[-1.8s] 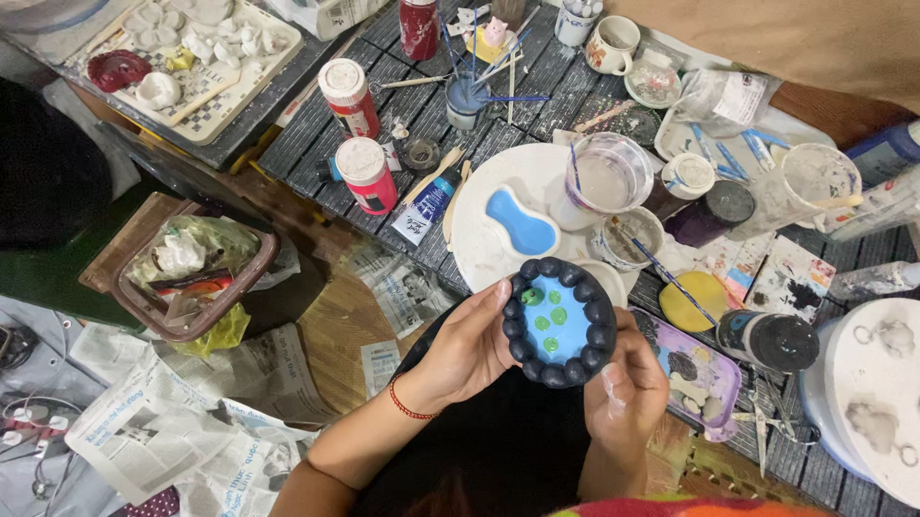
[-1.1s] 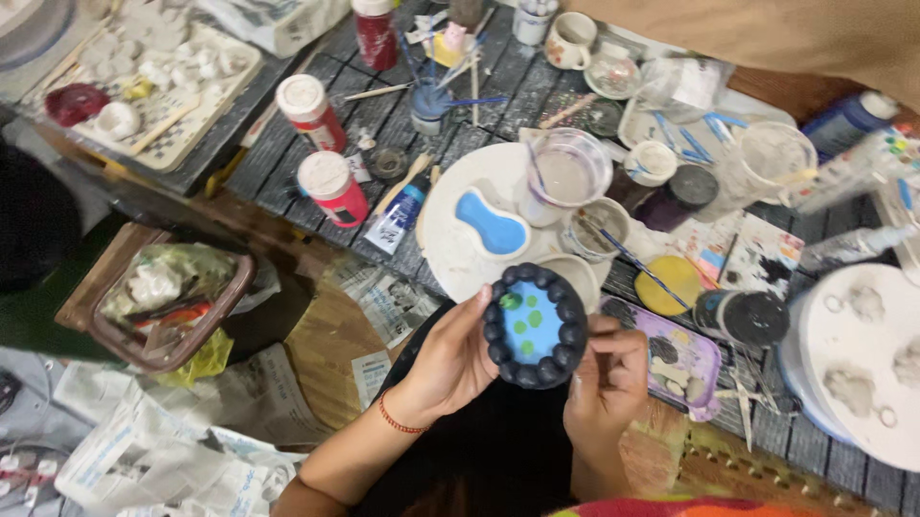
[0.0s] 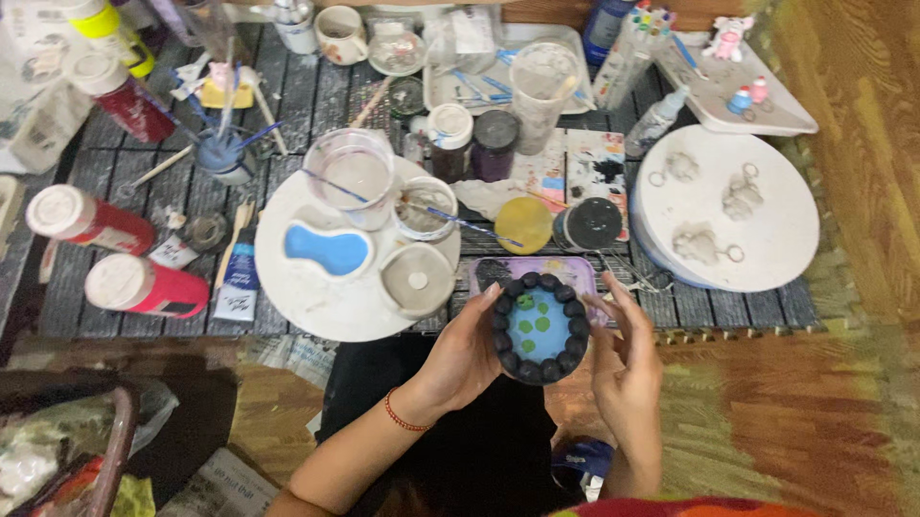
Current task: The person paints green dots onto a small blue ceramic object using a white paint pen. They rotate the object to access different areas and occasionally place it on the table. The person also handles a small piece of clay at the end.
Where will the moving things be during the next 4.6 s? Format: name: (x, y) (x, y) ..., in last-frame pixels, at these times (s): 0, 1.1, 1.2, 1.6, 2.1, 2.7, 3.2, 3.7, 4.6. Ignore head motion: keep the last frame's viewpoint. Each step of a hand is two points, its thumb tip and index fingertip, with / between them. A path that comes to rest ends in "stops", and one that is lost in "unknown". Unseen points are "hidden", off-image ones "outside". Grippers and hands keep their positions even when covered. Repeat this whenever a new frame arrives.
black-rimmed blue ceramic pond dish: (539, 329) (494, 265) (477, 244) (455, 153) (476, 42) outside (463, 148) (462, 353) (434, 387)
white paint pen: hidden hidden hidden hidden hidden (561, 52) (659, 124) (570, 363) hidden
left hand: (491, 289)/(536, 293) (441, 252)/(483, 213) (425, 221)/(484, 193) (404, 126)/(473, 118) outside/(494, 15) outside (408, 80)/(517, 87) (395, 286)/(494, 306) (397, 340)/(458, 345)
right hand: (600, 336)/(614, 297) (627, 244)/(626, 242) (664, 192)/(643, 205) (643, 124)/(661, 132) (561, 97)/(557, 89) (586, 55)/(597, 55) (723, 167)/(722, 154) (583, 363)/(574, 331) (505, 373)/(498, 366)

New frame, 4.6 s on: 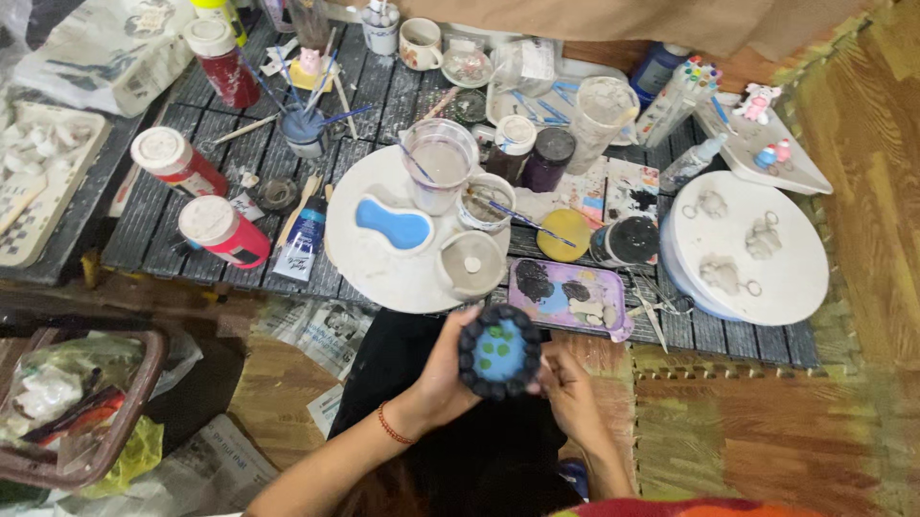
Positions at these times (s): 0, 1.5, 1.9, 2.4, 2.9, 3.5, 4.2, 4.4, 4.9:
black-rimmed blue ceramic pond dish: (499, 352) (460, 330) (493, 328) (520, 365) (525, 375) stops
white paint pen: hidden (566, 394) (666, 375) (701, 446) (614, 437) stops
left hand: (472, 303)/(526, 319) (427, 287)/(501, 291) (439, 291)/(525, 260) (459, 311)/(542, 301) (468, 332)/(541, 299) (465, 332)/(534, 294) stops
right hand: (541, 368)/(533, 361) (562, 372)/(577, 367) (631, 357)/(615, 325) (701, 415)/(683, 389) (621, 405)/(586, 387) (600, 398)/(581, 384) (596, 408)/(590, 407) (595, 404)/(601, 408) (598, 399)/(595, 405)

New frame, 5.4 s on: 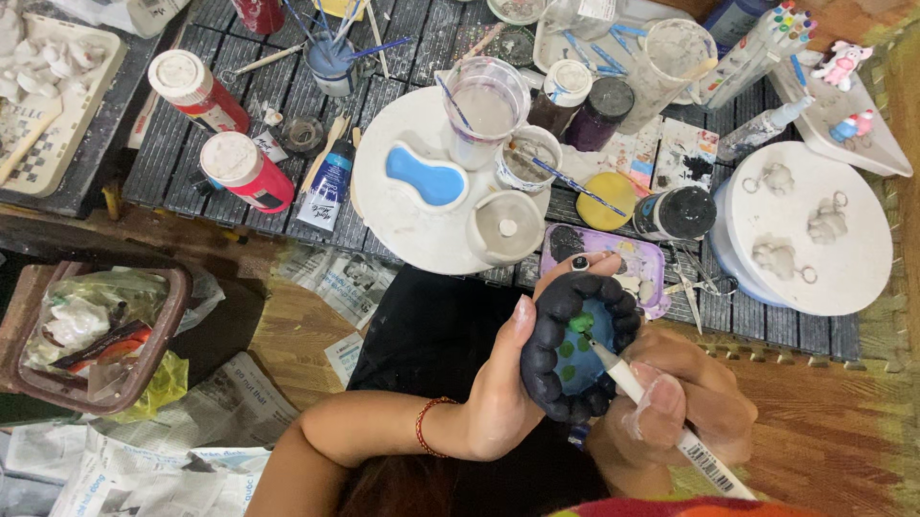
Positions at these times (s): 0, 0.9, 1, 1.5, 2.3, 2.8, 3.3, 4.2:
white paint pen: (673, 421) (670, 424) (670, 424) (669, 423) (668, 424) (700, 441) (666, 424) (661, 417)
left hand: (521, 297)/(585, 258) (520, 300)/(589, 257) (520, 300)/(589, 257) (522, 300)/(591, 258) (524, 299)/(595, 260) (515, 290)/(611, 274) (516, 289)/(600, 263) (514, 286)/(604, 264)
right hand: (665, 381)/(651, 378) (671, 386)/(650, 392) (669, 388)/(649, 390) (667, 392)/(645, 388) (664, 391)/(657, 387) (734, 425)/(736, 405) (659, 383)/(655, 382) (647, 375)/(649, 375)

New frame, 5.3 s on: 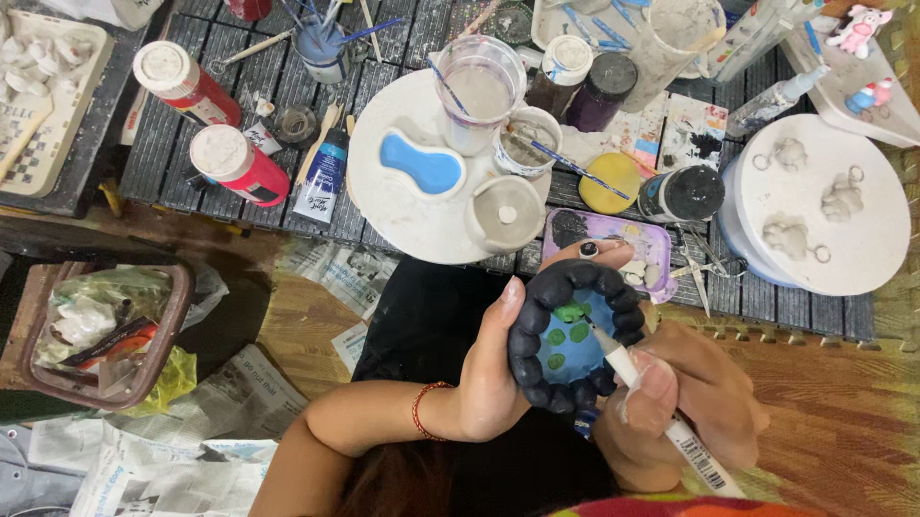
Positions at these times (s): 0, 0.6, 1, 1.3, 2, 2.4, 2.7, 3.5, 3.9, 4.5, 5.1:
white paint pen: (666, 411) (666, 409) (665, 411) (668, 411) (731, 424) (720, 420) (729, 423) (741, 424) stops
white pen cap with black end: (588, 250) (589, 250) (590, 249) (591, 248) (613, 259) (626, 264) stops
left hand: (509, 273)/(606, 247) (509, 274)/(609, 248) (510, 272)/(607, 245) (511, 274)/(606, 243) (514, 253)/(622, 277) (529, 253)/(641, 284) stops
right hand: (658, 365)/(657, 362) (661, 369)/(659, 365) (659, 368)/(665, 362) (662, 367)/(663, 365) (713, 361)/(711, 366) (661, 341)/(682, 356) (653, 339)/(681, 348) (657, 335)/(680, 351) (659, 338)/(681, 353) (653, 342)/(677, 352) (664, 340)/(680, 348)

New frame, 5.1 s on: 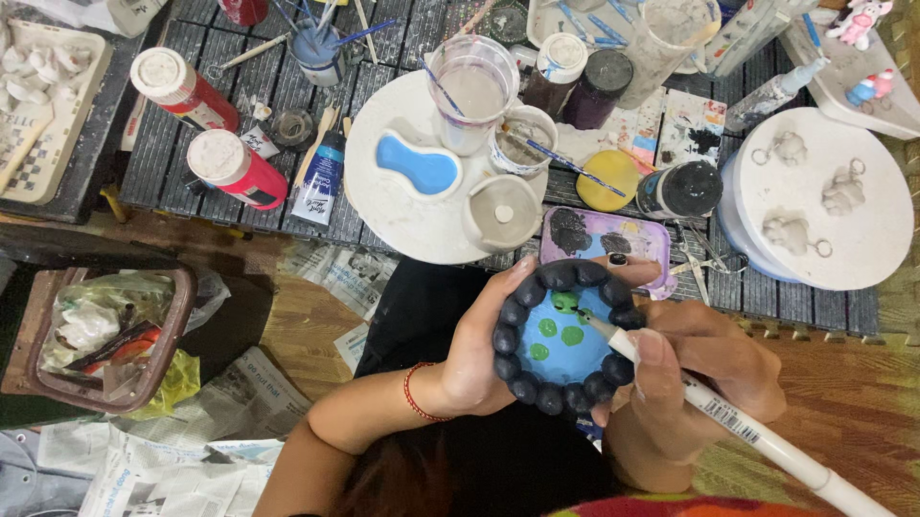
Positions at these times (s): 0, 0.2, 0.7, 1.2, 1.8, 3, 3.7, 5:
black-rimmed blue ceramic pond dish: (565, 337) (565, 337) (568, 334) (568, 335) (565, 318) (569, 315) (571, 313) (574, 307)
white paint pen: (737, 419) (739, 421) (740, 418) (743, 418) (684, 410) (665, 406) (673, 406) (664, 405)
white pen cap with black end: (617, 258) (616, 258) (614, 256) (612, 256) (570, 228) stops
left hand: (522, 249)/(635, 277) (521, 248)/(635, 276) (519, 247)/(632, 274) (521, 249)/(631, 268) (501, 257)/(588, 219) (508, 268)/(567, 211) (509, 267)/(570, 211) (517, 260)/(576, 209)
right hand: (656, 338)/(672, 346) (656, 332)/(671, 347) (638, 335)/(660, 342) (650, 329)/(673, 339) (653, 354)/(653, 350) (650, 345)/(647, 346) (650, 338)/(643, 330) (639, 335)/(641, 335)

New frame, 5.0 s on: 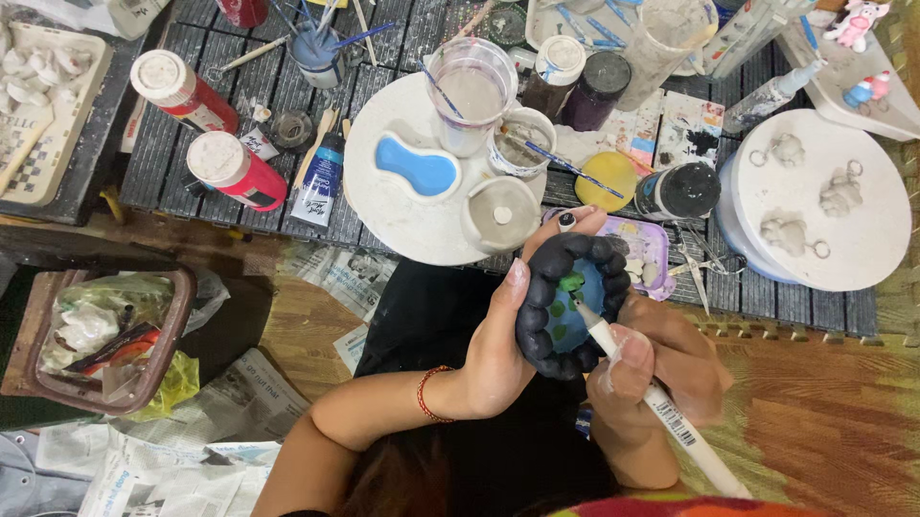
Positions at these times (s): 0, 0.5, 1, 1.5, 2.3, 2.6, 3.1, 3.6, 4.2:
black-rimmed blue ceramic pond dish: (572, 306) (604, 194) (668, 65) (689, 171) (671, 181) (678, 183) (673, 186) stops
white paint pen: (663, 404) (751, 312) (828, 198) (814, 348) (799, 339) (802, 338) (800, 334) (795, 331) (800, 345)
white pen cap with black end: (566, 221) (594, 104) outside outside (648, 13) (655, 14) (651, 17) stops
left hand: (516, 259)/(575, 209) (551, 147)/(618, 106) outside (596, 114)/outside (576, 138)/outside (585, 134)/outside (584, 136)/(663, 0) (579, 138)/(665, 2) (583, 144)/outside
right hand: (638, 334)/(640, 334) (743, 230)/(736, 235) (848, 55)/(801, 102) (881, 263)/(811, 251) (815, 236)/(794, 230) (819, 233)/(794, 228) (821, 231)/(795, 229) (816, 227)/(789, 232) (820, 242)/(799, 238)

